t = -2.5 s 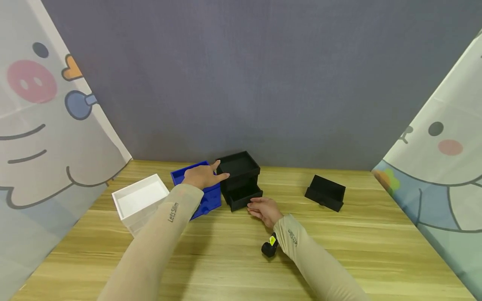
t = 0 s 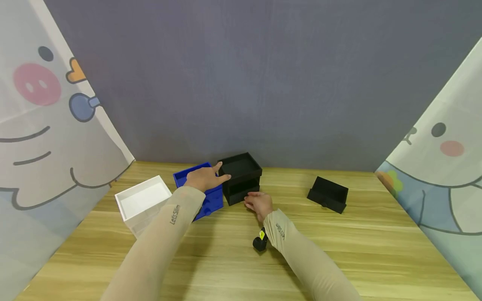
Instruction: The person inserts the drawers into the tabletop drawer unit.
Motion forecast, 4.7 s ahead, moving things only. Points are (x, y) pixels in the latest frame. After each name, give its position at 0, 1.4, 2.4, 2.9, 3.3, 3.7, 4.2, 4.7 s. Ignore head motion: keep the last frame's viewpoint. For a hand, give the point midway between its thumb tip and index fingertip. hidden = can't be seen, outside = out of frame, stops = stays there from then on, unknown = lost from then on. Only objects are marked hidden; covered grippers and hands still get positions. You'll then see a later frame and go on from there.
small black plastic drawer: (328, 194) (328, 194) (328, 193) (330, 196) (333, 198) (333, 200) (321, 199) (301, 196)
right hand: (245, 198) (320, 208) (324, 207) (331, 209) (333, 210) (336, 214) (327, 214) (307, 211)

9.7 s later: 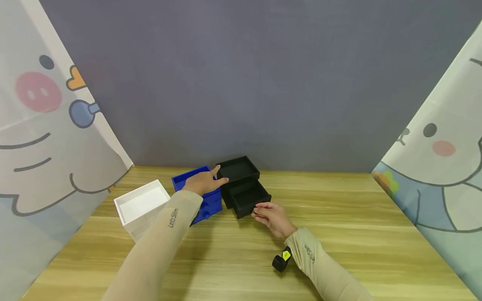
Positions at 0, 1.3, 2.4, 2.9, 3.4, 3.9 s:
right hand: (254, 212) (253, 210) (251, 206) (248, 203) stops

